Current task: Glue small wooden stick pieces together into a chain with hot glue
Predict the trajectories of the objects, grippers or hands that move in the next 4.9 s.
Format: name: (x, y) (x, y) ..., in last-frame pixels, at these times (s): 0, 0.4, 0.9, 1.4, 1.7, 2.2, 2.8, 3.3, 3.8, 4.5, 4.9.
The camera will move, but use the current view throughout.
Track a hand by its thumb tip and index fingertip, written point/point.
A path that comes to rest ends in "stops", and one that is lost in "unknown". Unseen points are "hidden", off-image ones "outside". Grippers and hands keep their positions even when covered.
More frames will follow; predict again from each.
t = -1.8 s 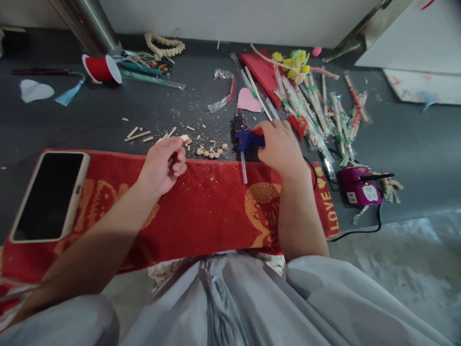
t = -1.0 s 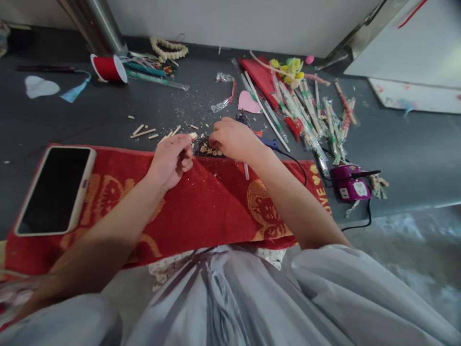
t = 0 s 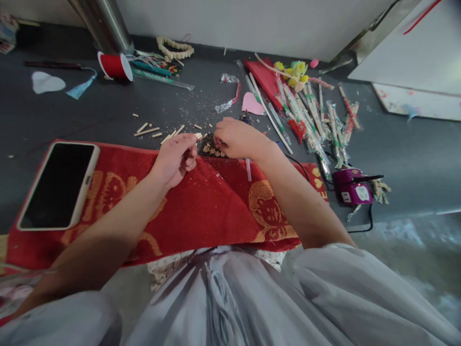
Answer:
small glued wooden stick assembly: (198, 136) (200, 138) (211, 147) stops
short wooden stick piece: hidden (225, 148) (223, 148) (222, 147) (220, 148) (217, 148) (214, 150) stops
left hand: (197, 137)/(195, 141) (199, 138)/(195, 143) (210, 151)/(207, 149) (214, 151)/(213, 151) (210, 150)/(209, 150) (214, 148)/(206, 152) (214, 152)/(208, 154) (215, 151)/(207, 156) (218, 151)/(207, 156) (217, 148)/(209, 149) (210, 153)/(211, 152)
right hand: (221, 143)/(219, 147) (228, 147)/(227, 148) (219, 148)/(229, 140) (221, 148)/(223, 140) (221, 149)/(223, 140) (220, 148)/(224, 140) (220, 152)/(222, 148) (222, 151)/(223, 151) (221, 150)/(225, 152) (218, 150)/(228, 152) (217, 152)/(230, 152)

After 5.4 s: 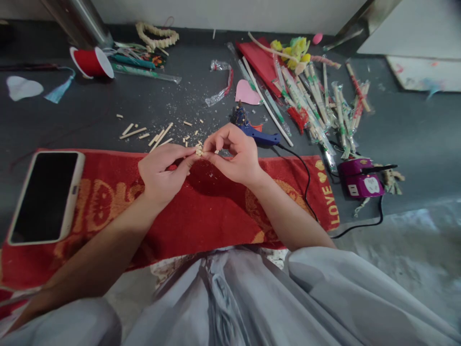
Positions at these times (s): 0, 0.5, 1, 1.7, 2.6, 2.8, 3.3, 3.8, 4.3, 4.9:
left hand: (197, 155)/(197, 158) (198, 156)/(198, 158) (197, 157)/(197, 156) (199, 158)/(200, 156) (198, 141)/(191, 150) (200, 141)/(192, 152) (203, 149)/(196, 155) (203, 150)/(195, 156) (204, 149)/(197, 155) (199, 147)/(193, 154)
right hand: (201, 152)/(219, 152) (203, 154)/(221, 154) (207, 151)/(200, 155) (203, 154)/(207, 153) (210, 147)/(206, 145) (208, 149)/(205, 152) (204, 149)/(201, 150) (214, 137)/(213, 142) (205, 148)/(204, 152) (230, 124)/(233, 137)

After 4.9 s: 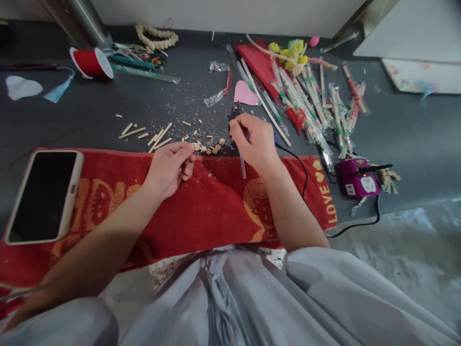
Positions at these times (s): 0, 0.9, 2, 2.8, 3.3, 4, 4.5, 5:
left hand: (197, 146)/(192, 154) (199, 150)/(197, 151) (199, 141)/(185, 163) (193, 141)/(191, 156) (197, 143)/(189, 159) (204, 152)/(198, 158) (200, 152)/(181, 148) (207, 154)/(199, 158)
right hand: (229, 124)/(231, 137) (201, 148)/(204, 151) (198, 153)/(199, 155) (226, 130)/(224, 140) (210, 146)/(208, 147) (199, 152)/(194, 147) (203, 149)/(196, 145) (198, 156)/(195, 150)

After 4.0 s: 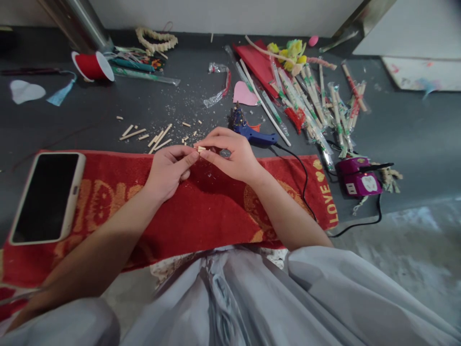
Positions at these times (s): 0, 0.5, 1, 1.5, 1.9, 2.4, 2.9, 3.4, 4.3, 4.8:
left hand: (204, 152)/(198, 158) (200, 152)/(181, 149) (207, 154)/(199, 159) (201, 155)/(195, 156) (199, 155)/(193, 155) (196, 156)/(194, 155) (198, 153)/(192, 160) (197, 155)/(197, 151) (197, 156)/(201, 157) (196, 156)/(202, 154)
right hand: (198, 153)/(194, 148) (203, 150)/(195, 145) (198, 156)/(195, 150) (198, 156)/(197, 149) (198, 153)/(199, 152) (198, 153)/(196, 153) (199, 154)/(196, 156) (198, 152)/(200, 156) stops

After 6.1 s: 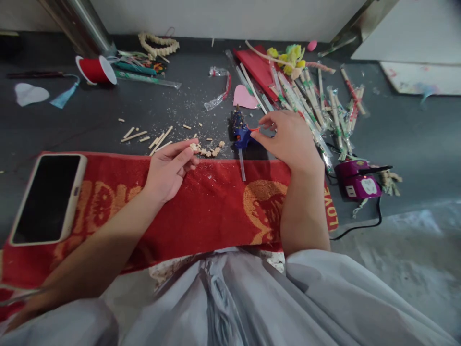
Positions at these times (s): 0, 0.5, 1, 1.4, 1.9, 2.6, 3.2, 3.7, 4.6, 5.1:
blue hot glue gun: (243, 136) (243, 136) (256, 109) (236, 123) (231, 126) (232, 126) (232, 126) (234, 125) (249, 113) (248, 137)
small glued wooden stick assembly: (194, 147) (191, 146) (185, 144) stops
left hand: (196, 147)/(195, 142) (192, 150)/(191, 141) (189, 144)/(182, 141) (188, 144)/(178, 140) (186, 143)/(178, 139) (183, 146)/(177, 139) (184, 146)/(177, 140) (185, 145)/(178, 139) stops
right hand: (253, 133)/(256, 127) (252, 144)/(251, 131) (251, 121)/(248, 117) (232, 134)/(232, 149) (227, 138)/(232, 155) (228, 137)/(235, 156) (230, 137)/(235, 156) (231, 137)/(237, 155) (240, 134)/(242, 132) (263, 147)/(256, 131)

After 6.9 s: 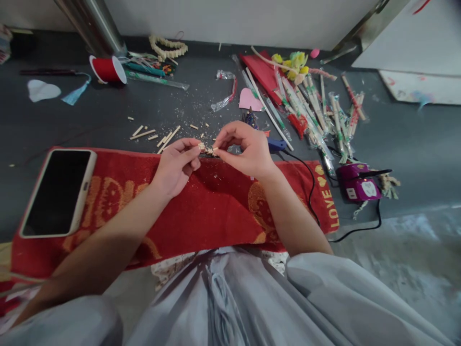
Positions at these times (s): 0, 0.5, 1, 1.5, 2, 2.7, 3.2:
short wooden stick piece: (214, 149) (213, 145) (220, 139) (206, 146) stops
right hand: (214, 151)/(216, 144) (214, 146)/(210, 146) (222, 139)/(214, 138) (204, 146)/(204, 147) (203, 149)/(206, 149) (204, 150)/(207, 150) (204, 145)/(207, 151)

